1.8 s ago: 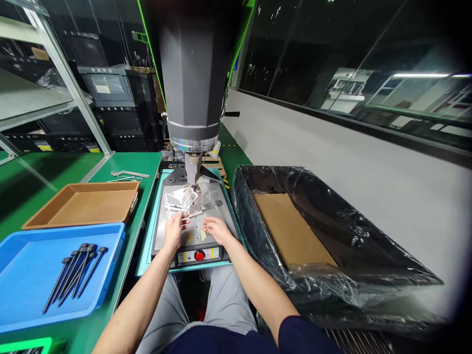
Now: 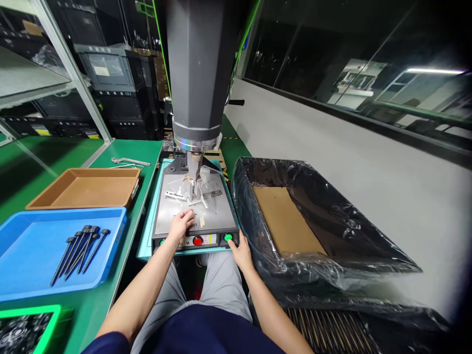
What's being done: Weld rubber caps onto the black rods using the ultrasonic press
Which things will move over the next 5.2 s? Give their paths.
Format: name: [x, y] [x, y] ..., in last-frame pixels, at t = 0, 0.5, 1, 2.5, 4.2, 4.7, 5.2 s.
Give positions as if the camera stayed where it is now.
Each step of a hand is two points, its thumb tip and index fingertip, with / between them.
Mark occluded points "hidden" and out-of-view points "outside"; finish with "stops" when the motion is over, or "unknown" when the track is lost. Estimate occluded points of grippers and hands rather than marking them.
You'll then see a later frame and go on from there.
black rod with round head: [195, 181] [195, 181] [195, 182] [193, 221] hidden hidden hidden
left hand: [193, 209]/[192, 210] [181, 198]/[178, 200] [181, 189]/[179, 192] [194, 232]/[194, 227] unknown
right hand: [230, 239]/[236, 229] [214, 237]/[212, 232] [190, 191]/[192, 181] [195, 216]/[195, 210] unknown

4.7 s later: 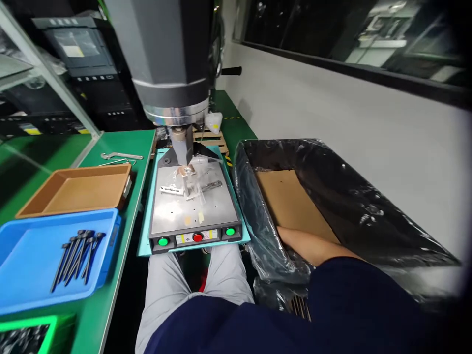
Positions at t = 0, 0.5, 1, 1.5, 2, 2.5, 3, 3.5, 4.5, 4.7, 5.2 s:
black rod with round head: hidden hidden [201, 283] [187, 246] [187, 252] [184, 258] [189, 260] [208, 239] [189, 198] [194, 186] [189, 179]
black rubber cap: hidden hidden [152, 248] [163, 247] [169, 243] [171, 245] [180, 245] [204, 224] [188, 190] [195, 181] [189, 172]

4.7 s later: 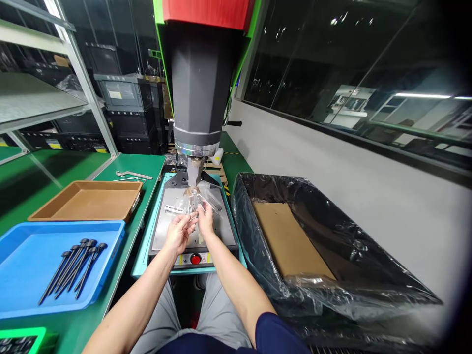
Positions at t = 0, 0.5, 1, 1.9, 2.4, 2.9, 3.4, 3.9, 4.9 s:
black rod with round head: [200, 206] [196, 198] stops
black rubber cap: [201, 201] [198, 192] stops
left hand: [191, 216]/[186, 219] [189, 209]/[184, 213] [189, 209]/[184, 213] [189, 212]/[184, 217] [188, 215]/[183, 219] [188, 216]/[182, 220] [187, 217]/[181, 221] [182, 224]/[176, 223] [158, 259]/[149, 250]
right hand: [199, 206]/[200, 201] [197, 195]/[196, 189] [196, 192]/[193, 193] [205, 201]/[205, 196] [206, 205]/[208, 198] [236, 208]/[228, 209] [224, 210]/[229, 209] [230, 211]/[232, 210] [231, 256]/[239, 243]

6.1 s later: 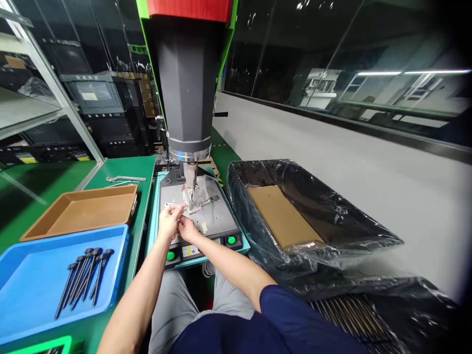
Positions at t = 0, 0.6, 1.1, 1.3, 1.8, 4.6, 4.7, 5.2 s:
clear plastic film sheet: [193, 196] [195, 192] [201, 203] [192, 202] [195, 198] stops
black rod with round head: [192, 194] [193, 190] [198, 210] [199, 234] [199, 236] hidden hidden hidden
black rubber cap: [191, 189] [192, 184] [197, 203] [198, 230] [198, 227] hidden hidden hidden
black rubber cap: hidden hidden hidden hidden hidden [59, 325] [90, 299] [173, 251]
left hand: [182, 205]/[179, 209] [180, 197]/[177, 201] [182, 202]/[177, 206] [183, 213]/[179, 217] [200, 247]/[198, 245] [65, 325]/[61, 323] [94, 300]/[90, 295] [174, 254]/[173, 245]
right hand: [176, 222]/[173, 224] [190, 188]/[193, 182] [193, 206]/[195, 201] [194, 239]/[196, 231] [195, 233]/[197, 227] unknown

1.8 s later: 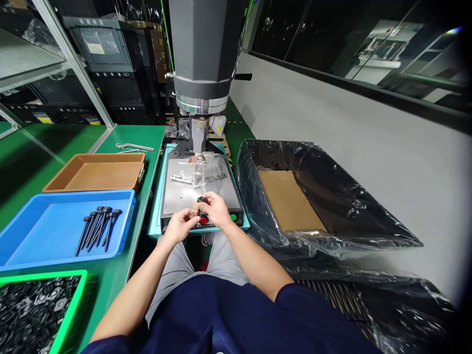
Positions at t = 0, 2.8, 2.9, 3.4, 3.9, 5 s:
black rod with round head: hidden hidden hidden [215, 223] [203, 228] [211, 234]
black rubber cap: hidden [75, 260] [98, 245] [173, 217] [177, 224] [204, 222]
left hand: [201, 218]/[199, 216] [80, 262]/[78, 259] [102, 247]/[100, 242] [174, 221]/[175, 213] [178, 231]/[177, 219] [203, 226]/[202, 223]

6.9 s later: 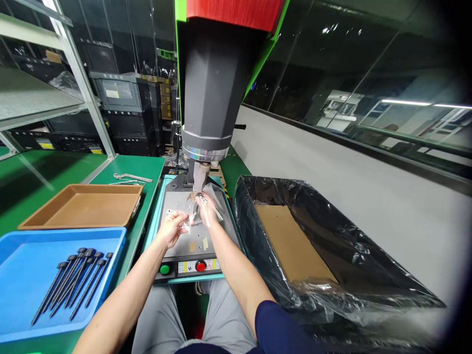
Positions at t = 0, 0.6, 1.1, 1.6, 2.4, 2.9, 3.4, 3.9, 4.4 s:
left hand: [189, 214]/[185, 216] [189, 214]/[185, 216] [188, 217]/[184, 220] [191, 218]/[187, 219] [192, 222]/[187, 222] [191, 223]/[186, 223] [191, 224]/[185, 223] [191, 225]/[185, 223] [162, 267]/[151, 252]

